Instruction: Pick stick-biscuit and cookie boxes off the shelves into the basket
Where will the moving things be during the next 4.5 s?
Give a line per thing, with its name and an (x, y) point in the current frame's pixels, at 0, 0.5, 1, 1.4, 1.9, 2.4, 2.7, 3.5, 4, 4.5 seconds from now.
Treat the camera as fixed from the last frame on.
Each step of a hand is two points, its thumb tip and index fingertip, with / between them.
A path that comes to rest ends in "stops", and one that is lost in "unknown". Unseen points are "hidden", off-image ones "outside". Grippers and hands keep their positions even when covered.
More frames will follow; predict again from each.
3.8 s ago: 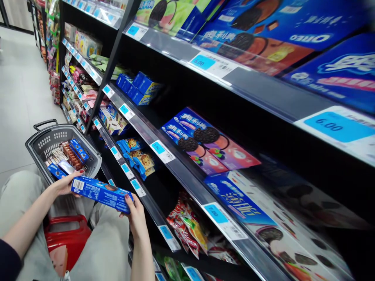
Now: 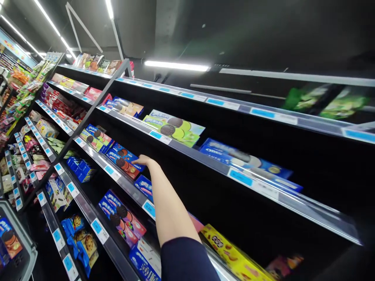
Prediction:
blue and brown Oreo box: (127, 155) (128, 154) (94, 220) outside outside outside outside outside outside outside
right hand: (133, 160)/(137, 159) (137, 161)/(144, 156) (105, 245)/(117, 228) outside outside outside outside outside outside outside

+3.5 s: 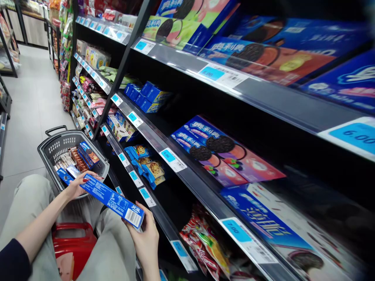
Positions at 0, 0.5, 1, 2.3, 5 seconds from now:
blue and brown Oreo box: (112, 201) (112, 200) (115, 200) (108, 201) (106, 191)
left hand: (87, 181)/(95, 176) (87, 182)/(95, 176) (87, 199)/(98, 176) (92, 179)/(92, 193) (86, 189)/(96, 182)

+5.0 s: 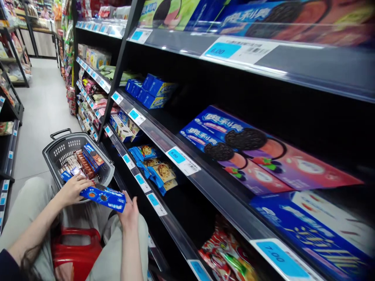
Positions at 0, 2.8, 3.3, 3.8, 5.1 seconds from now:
blue and brown Oreo box: (104, 196) (91, 153) stops
right hand: (137, 196)/(119, 191) outside unknown

